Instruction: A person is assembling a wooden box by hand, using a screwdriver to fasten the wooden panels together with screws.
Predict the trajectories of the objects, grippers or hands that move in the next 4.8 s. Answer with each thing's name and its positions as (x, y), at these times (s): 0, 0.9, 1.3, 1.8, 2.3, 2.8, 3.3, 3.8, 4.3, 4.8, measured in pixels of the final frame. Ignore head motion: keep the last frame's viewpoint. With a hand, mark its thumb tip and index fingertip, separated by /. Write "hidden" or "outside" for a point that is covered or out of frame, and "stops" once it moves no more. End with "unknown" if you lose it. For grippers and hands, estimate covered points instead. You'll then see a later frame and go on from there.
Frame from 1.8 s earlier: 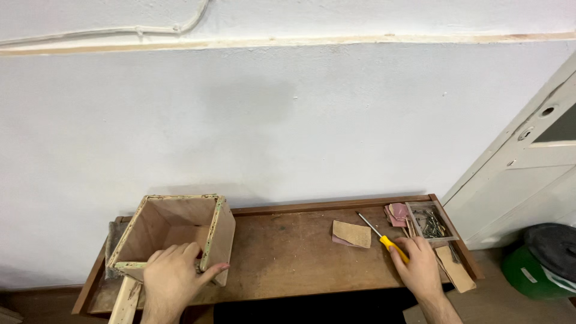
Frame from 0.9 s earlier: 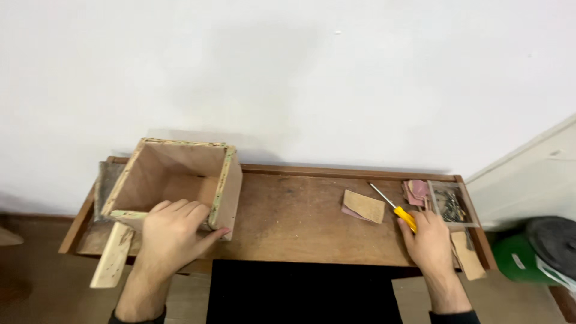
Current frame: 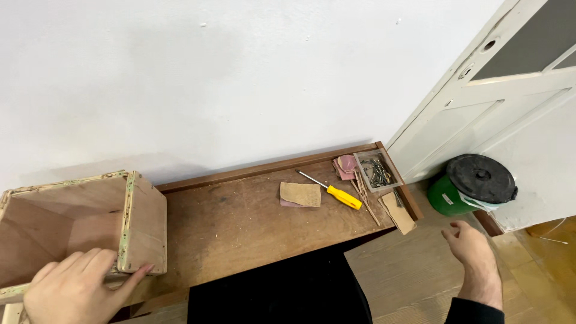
open plywood box: (81, 234) (112, 231) (132, 227) (154, 222) (154, 219) (146, 242) (168, 235) (176, 224) stops
yellow-handled screwdriver: (332, 190) (332, 190) (330, 189) (333, 188) (327, 195) (328, 197) (332, 196) (327, 198) (305, 212) (300, 206)
left hand: (144, 250)/(101, 280) (185, 250)/(146, 268) (209, 252)/(170, 262) (231, 256)/(191, 263) (241, 252)/(191, 257) (224, 246)/(172, 250) (241, 171)/(203, 197) (242, 166)/(223, 178) stops
right hand: (442, 231)/(451, 223) (380, 213)/(384, 220) (346, 207)/(353, 196) (338, 201)/(343, 193) (334, 207)/(333, 199) (336, 210)/(332, 201) (337, 208)/(335, 199) (331, 212)/(331, 198) (316, 223)/(311, 214) (311, 211)/(302, 208)

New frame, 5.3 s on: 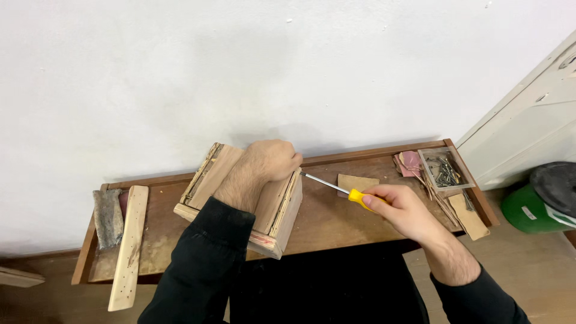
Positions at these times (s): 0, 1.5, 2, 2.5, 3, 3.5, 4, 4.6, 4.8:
right hand: (367, 196)/(357, 203) (369, 205)/(363, 190) (365, 207)/(359, 196) (366, 194)/(357, 206) (370, 193)/(360, 204) (366, 196)/(359, 215) (370, 199)/(364, 213) (373, 200)/(368, 185) (366, 207)/(371, 175)

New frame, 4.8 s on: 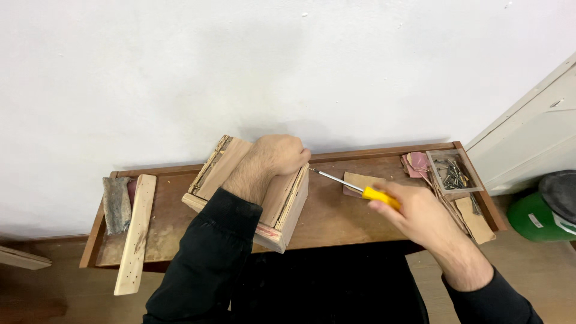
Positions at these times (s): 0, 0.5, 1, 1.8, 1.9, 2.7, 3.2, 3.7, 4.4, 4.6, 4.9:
small metal screw: (313, 169) (314, 170) (314, 170) (314, 172) (314, 171) (313, 169) (314, 169) (315, 169) (315, 169) (314, 169) (382, 168)
right hand: (373, 208)/(379, 176) (389, 203)/(380, 183) (390, 205)/(380, 187) (386, 205)/(383, 186) (387, 204)/(384, 188) (386, 197)/(384, 178) (378, 202)/(381, 180) (371, 208)/(380, 196) (317, 186)/(327, 176) (318, 175)/(319, 175) (384, 174)/(383, 173)

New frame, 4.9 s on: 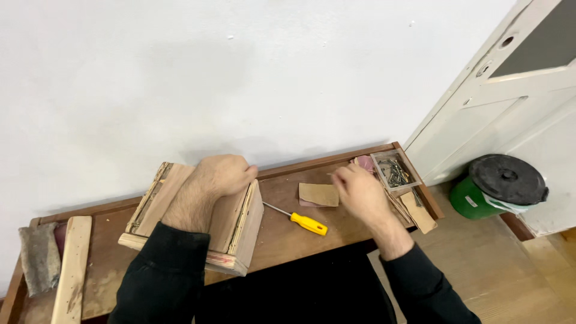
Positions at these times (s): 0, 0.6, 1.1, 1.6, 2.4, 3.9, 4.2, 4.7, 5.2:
yellow-handled screwdriver: (295, 218) (295, 218) (290, 219) (260, 257) (265, 251) (262, 254) hidden (237, 272) (246, 252)
right hand: (332, 181)/(331, 180) (358, 187)/(359, 182) (317, 222)/(315, 214) (325, 233)/(320, 226) (328, 228)/(322, 224) (324, 226)/(317, 240) (318, 233)/(316, 210) (313, 248)/(320, 220) (325, 227)/(321, 218)

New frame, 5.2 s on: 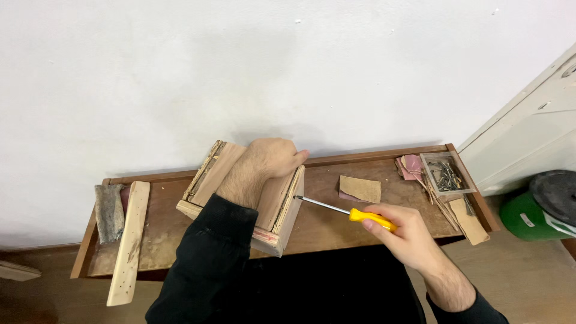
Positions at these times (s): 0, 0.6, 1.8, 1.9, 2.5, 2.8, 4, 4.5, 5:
yellow-handled screwdriver: (354, 214) (353, 216) (351, 215) (352, 216) (352, 212) (354, 215) (347, 189) stops
small metal screw: (295, 196) (295, 197) (295, 197) (296, 198) (297, 198) (297, 198) (291, 180) stops
left hand: (307, 151)/(286, 162) (305, 151)/(285, 163) (303, 151)/(284, 165) (303, 151)/(284, 164) (303, 151)/(285, 164) (304, 151)/(284, 166) (307, 139)/(275, 156) stops
right hand: (367, 222)/(363, 212) (364, 223)/(359, 216) (361, 232)/(350, 202) (361, 228)/(358, 210) (359, 227)/(354, 206) (365, 225)/(367, 211) (357, 200)/(354, 182) (350, 199)/(350, 175) (346, 197)/(349, 182)

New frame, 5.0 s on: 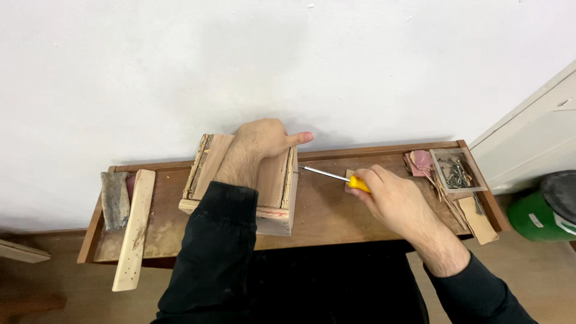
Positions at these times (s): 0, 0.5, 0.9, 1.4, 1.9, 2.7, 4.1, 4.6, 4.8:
yellow-handled screwdriver: (353, 182) (357, 184) (357, 185) (356, 180) (356, 181) (362, 183) (339, 200) stops
right hand: (354, 193)/(357, 177) (362, 193)/(361, 181) (360, 193)/(359, 181) (358, 193)/(359, 175) (361, 189)/(362, 176) (360, 195)/(364, 184) (398, 172)/(399, 172) (416, 174)/(425, 164) (374, 196)/(375, 184)

